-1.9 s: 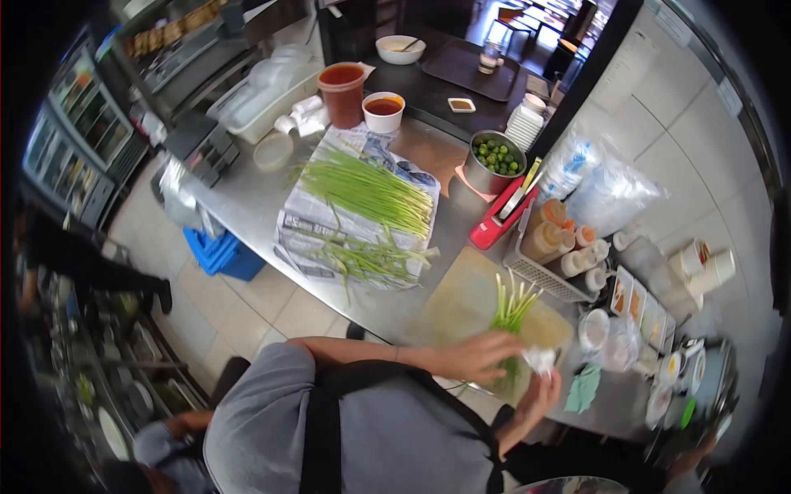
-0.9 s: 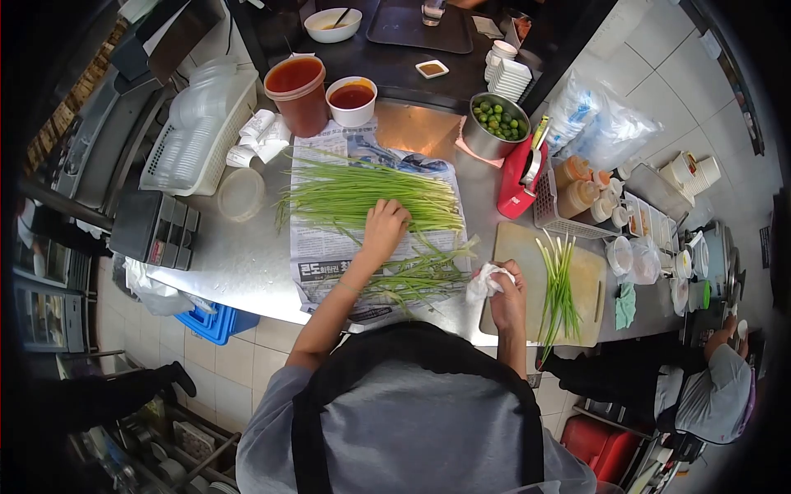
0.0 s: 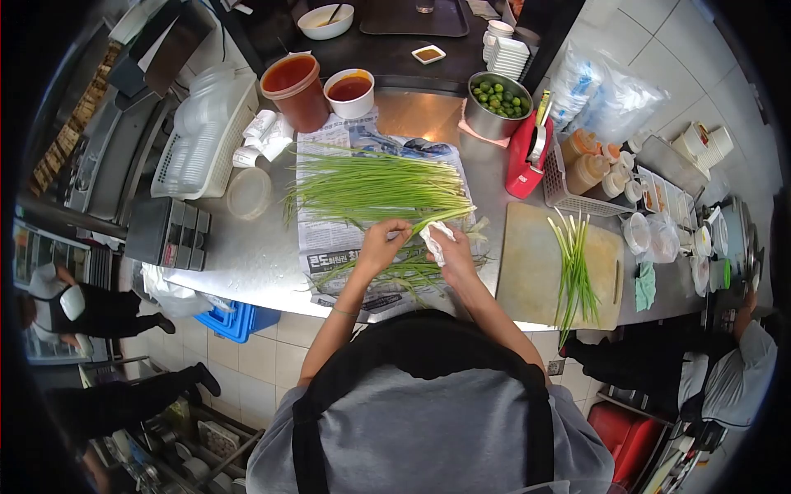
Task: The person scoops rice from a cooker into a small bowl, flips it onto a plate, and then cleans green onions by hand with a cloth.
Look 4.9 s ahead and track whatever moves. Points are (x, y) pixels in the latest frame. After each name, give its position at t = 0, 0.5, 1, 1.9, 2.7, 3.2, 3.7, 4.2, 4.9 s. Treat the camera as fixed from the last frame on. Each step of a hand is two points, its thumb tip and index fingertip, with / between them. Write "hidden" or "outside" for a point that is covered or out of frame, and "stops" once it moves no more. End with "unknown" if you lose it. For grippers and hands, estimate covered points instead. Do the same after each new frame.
white cloth: (435, 241) (457, 239) (471, 255) (481, 243) (451, 252) (488, 247) (458, 265) (442, 247) (449, 260)
small bunch of green onions: (410, 228) (394, 228) (349, 235) (359, 235) (394, 246) (365, 234) (397, 235) (407, 242) (422, 255)
left hand: (407, 231)/(407, 226) (385, 230)/(390, 227) (342, 236)/(346, 235) (353, 237)/(357, 234) (387, 252)/(393, 249) (359, 235)/(361, 238) (393, 230)/(393, 229) (432, 264)/(429, 261) (418, 256)/(419, 252)
right hand: (432, 227)/(430, 223) (455, 223)/(454, 226) (464, 256)/(461, 243) (474, 245)/(476, 237) (453, 253)/(447, 246) (484, 250)/(482, 238) (452, 271)/(455, 230) (440, 250)/(437, 236) (446, 265)/(446, 255)

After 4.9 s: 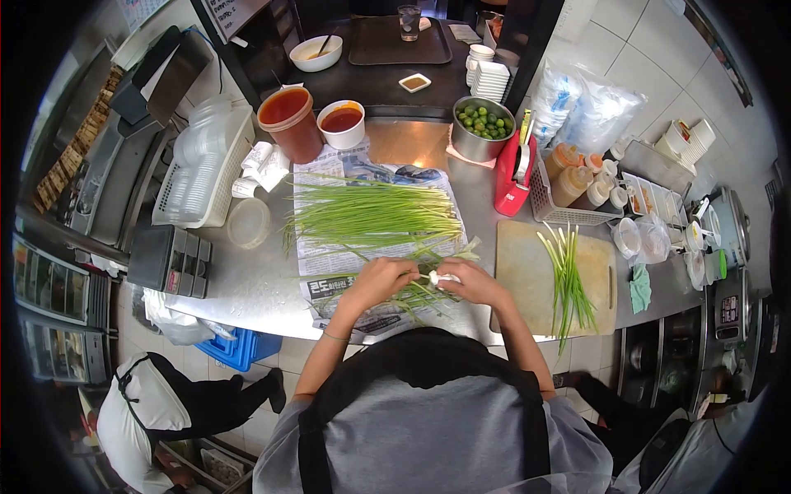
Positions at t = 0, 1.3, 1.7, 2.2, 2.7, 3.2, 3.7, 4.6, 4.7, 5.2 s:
white cloth: (444, 279) (444, 257) (413, 259) (470, 262) (409, 251) (442, 251) (436, 266) (457, 273) (455, 263) (455, 293)
small bunch of green onions: (418, 275) (429, 252) (398, 241) (322, 213) (365, 217) (327, 220) (297, 227) (274, 253) (250, 265) (426, 277)
left hand: (414, 277)/(414, 273) (416, 257)/(414, 256) (394, 196)/(415, 210) (261, 172)/(272, 157) (329, 188)/(343, 169) (286, 199)/(298, 173) (256, 200)/(270, 171) (247, 236)/(268, 203) (224, 258)/(247, 226) (428, 262)/(430, 290)
right hand: (441, 284)/(441, 274) (439, 243)/(424, 248) (397, 273)/(394, 282) (451, 260)/(448, 254) (393, 247)/(393, 236) (427, 231)/(420, 237) (416, 263)/(412, 252) (452, 254)/(445, 254) (443, 251)/(436, 247) (430, 294)/(427, 289)

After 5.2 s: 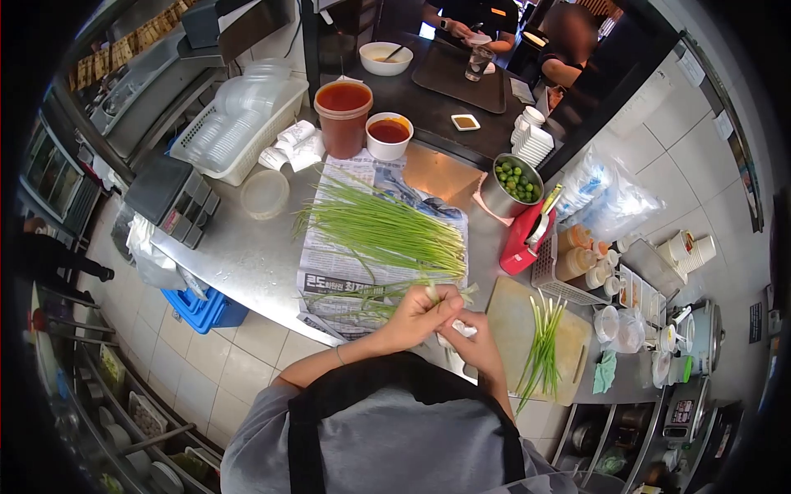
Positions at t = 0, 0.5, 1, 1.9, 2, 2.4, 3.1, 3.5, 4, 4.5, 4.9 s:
white cloth: (460, 330) (611, 360) (552, 319) (488, 332) (483, 330) (473, 307) (445, 297) (486, 290) (471, 289) (460, 302) (452, 298)
small bunch of green onions: (442, 309) (579, 364) (540, 338) hidden hidden hidden hidden hidden hidden hidden hidden
single green onion: hidden hidden hidden hidden hidden (421, 255) (438, 262) (430, 263) (434, 281) (437, 276) (417, 293)
left hand: (457, 297)/(447, 322) (408, 269)/(408, 301) (465, 354)/(474, 346) (406, 283)/(405, 278) (406, 279)/(404, 276) (416, 258)/(416, 255) (442, 263)/(441, 256) (432, 262)/(433, 256) (438, 276)/(444, 268) (433, 277)/(437, 262) (418, 290)/(425, 283)
right hand: (438, 325)/(434, 319) (611, 340)/(608, 339) (545, 309)/(549, 301) (511, 302)/(501, 290) (501, 303)/(493, 292) (476, 278)/(473, 268) (444, 268)/(444, 263) (465, 272)/(470, 263) (458, 271)/(462, 261) (446, 280)/(447, 279) (431, 289)/(430, 286)

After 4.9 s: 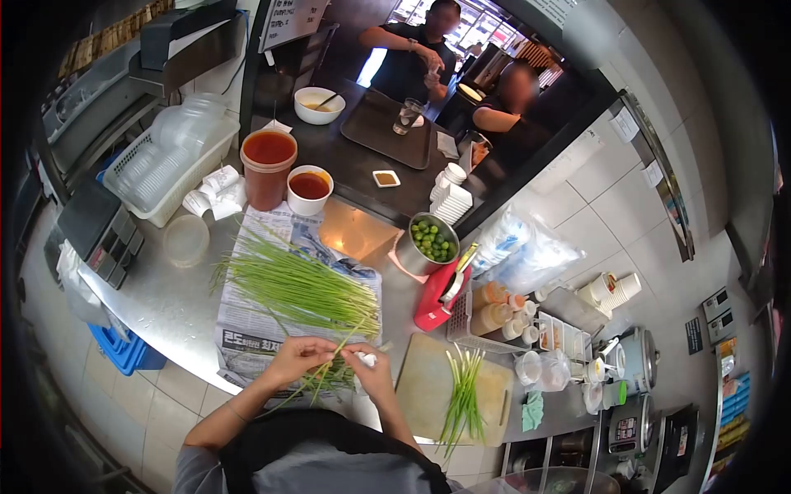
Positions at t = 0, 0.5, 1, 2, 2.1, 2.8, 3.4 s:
white cloth: (366, 361) (367, 367) (381, 361) (366, 362) (366, 357) (412, 356) (357, 374)
single green onion: (331, 357) (335, 370) (325, 381) (315, 332) (326, 334) (347, 359) (325, 300)
left hand: (332, 354)/(338, 347) (333, 370)/(335, 371) (328, 379)/(330, 379) (310, 336)/(314, 334) (324, 338)/(326, 338) (345, 361)/(344, 357) (312, 267)/(319, 269)
right hand: (344, 353)/(343, 349) (350, 363)/(354, 360) (373, 359)/(375, 356) (373, 340)/(372, 326) (390, 337)/(377, 324) (425, 339)/(414, 327) (344, 362)/(334, 360)

